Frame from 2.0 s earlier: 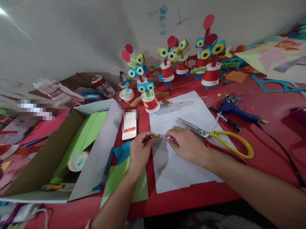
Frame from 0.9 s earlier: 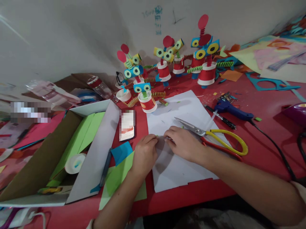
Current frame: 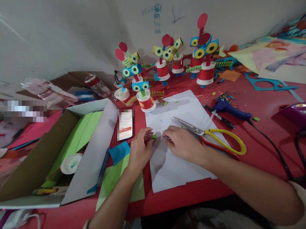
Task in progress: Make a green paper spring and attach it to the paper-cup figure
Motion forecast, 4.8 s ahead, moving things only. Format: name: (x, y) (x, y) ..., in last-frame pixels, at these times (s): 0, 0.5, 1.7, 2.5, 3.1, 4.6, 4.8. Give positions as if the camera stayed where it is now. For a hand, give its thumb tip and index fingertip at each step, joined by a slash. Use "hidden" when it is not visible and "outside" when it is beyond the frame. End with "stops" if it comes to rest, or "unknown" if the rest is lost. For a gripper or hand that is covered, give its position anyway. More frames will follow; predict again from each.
green folded paper spring: (154, 137) (146, 131) (162, 122) (154, 120) (154, 122) (156, 125) (156, 126)
left hand: (151, 140)/(153, 130) (148, 134)/(145, 128) (162, 127)/(156, 125) (155, 124)/(149, 121) (153, 126)/(151, 121) (159, 128)/(157, 122) (159, 128)/(157, 123)
right hand: (165, 138)/(163, 140) (165, 138)/(162, 138) (165, 128)/(165, 119) (165, 128)/(163, 122) (189, 134)/(187, 131) (165, 127)/(155, 128) (165, 129)/(154, 127)

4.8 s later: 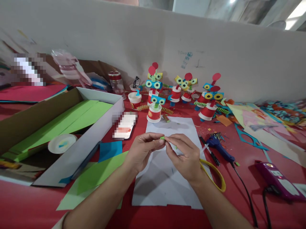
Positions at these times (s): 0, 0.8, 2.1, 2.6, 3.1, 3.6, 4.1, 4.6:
green folded paper spring: (163, 138) (161, 136) (160, 136) (155, 130) (139, 120) (148, 124) (164, 135) (166, 139)
left hand: (165, 141)/(162, 136) (164, 139)/(162, 134) (160, 136)/(162, 133) (152, 131)/(152, 129) (136, 123)/(134, 121) (148, 128)/(146, 126) (163, 138)/(159, 137) (168, 142)/(163, 139)
right hand: (169, 144)/(162, 139) (166, 144)/(160, 138) (163, 143)/(161, 137) (186, 129)/(184, 133) (187, 129)/(188, 124) (176, 134)/(173, 133) (167, 140)/(166, 131) (170, 138)/(169, 138)

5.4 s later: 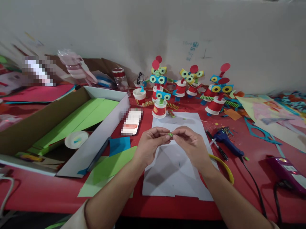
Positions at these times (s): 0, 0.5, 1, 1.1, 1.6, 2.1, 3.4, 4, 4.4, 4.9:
left hand: (173, 136)/(169, 131) (173, 136)/(170, 129) (173, 136)/(170, 129) (173, 137)/(170, 130) (169, 138)/(169, 131) (174, 137)/(166, 134) (171, 136)/(168, 129) (165, 133)/(164, 129) stops
right hand: (174, 136)/(172, 134) (172, 137)/(171, 136) (171, 137)/(168, 136) (172, 136)/(169, 136) (172, 138)/(165, 135) (172, 137)/(167, 135) (170, 136)/(163, 132) (165, 107)/(163, 106) (165, 106)/(163, 106) (176, 92)/(173, 93)

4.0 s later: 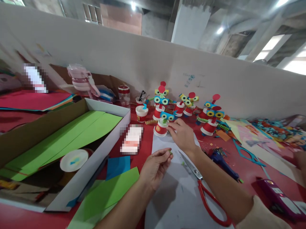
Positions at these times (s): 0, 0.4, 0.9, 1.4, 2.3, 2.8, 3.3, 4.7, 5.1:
green folded paper spring: (171, 153) (172, 154) (172, 154) (165, 146) (177, 160) stops
left hand: (169, 153)/(169, 150) (171, 155)/(171, 151) (171, 155)/(170, 151) (164, 148)/(164, 144) (177, 162)/(176, 149) (178, 163)/(176, 152) (178, 165)/(172, 154) (180, 165)/(176, 157) (179, 163)/(173, 157)
right hand: (168, 127)/(166, 125) (168, 126)/(166, 126) (182, 116)/(178, 116) (182, 158)/(181, 163) (176, 165)/(174, 158) (176, 165)/(176, 160) (176, 167)/(174, 161) (179, 162)/(175, 162) (177, 163)/(173, 159)

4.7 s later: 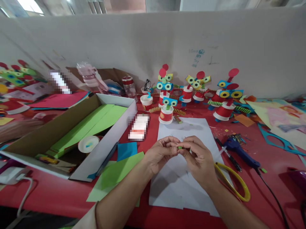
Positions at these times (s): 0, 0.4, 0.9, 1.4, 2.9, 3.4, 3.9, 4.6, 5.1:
green folded paper spring: (180, 148) (178, 147) (180, 147) (182, 143) (204, 133) (199, 134) (196, 133) (193, 135) (193, 137)
small green paper scrap: hidden hidden hidden hidden (176, 149) (172, 168) (166, 197) (160, 161) (109, 217)
left hand: (180, 150)/(178, 143) (179, 148)/(175, 142) (181, 149)/(176, 142) (181, 145)/(179, 139) (169, 144)/(175, 142) (171, 149)/(180, 148) (159, 191)/(168, 197) (160, 165)/(157, 161) (109, 223)/(114, 220)
right hand: (180, 148)/(174, 147) (178, 148)/(173, 144) (179, 148)/(174, 145) (183, 143)/(177, 143) (202, 131)/(200, 134) (198, 133)/(194, 134) (196, 134)/(193, 134) (193, 136)/(189, 136) (192, 138)/(188, 138)

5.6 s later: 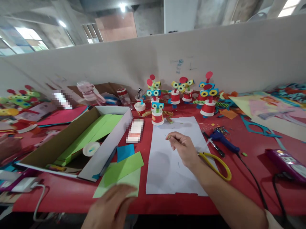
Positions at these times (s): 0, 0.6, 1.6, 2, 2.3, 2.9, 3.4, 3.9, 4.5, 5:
green folded paper spring: (169, 137) (165, 138) (160, 132) (159, 132) (159, 133) (157, 137) (157, 137) (158, 136) (153, 130) (155, 130)
left hand: (136, 181)/(142, 177) (167, 141)/(168, 136) (161, 135)/(161, 131) (161, 135)/(157, 134) (162, 136)/(160, 134) (159, 140)/(159, 138) (155, 141)/(155, 135) (157, 141)/(157, 137) (158, 132)/(156, 132) (156, 133)/(153, 130)
right hand: (169, 136)/(167, 139) (166, 134)/(164, 141) (168, 134)/(166, 136) (167, 135)/(166, 136) (167, 135)/(166, 136) (168, 134)/(167, 136) (168, 134)/(168, 136) (177, 128)/(176, 130) (222, 142)/(222, 136) unknown

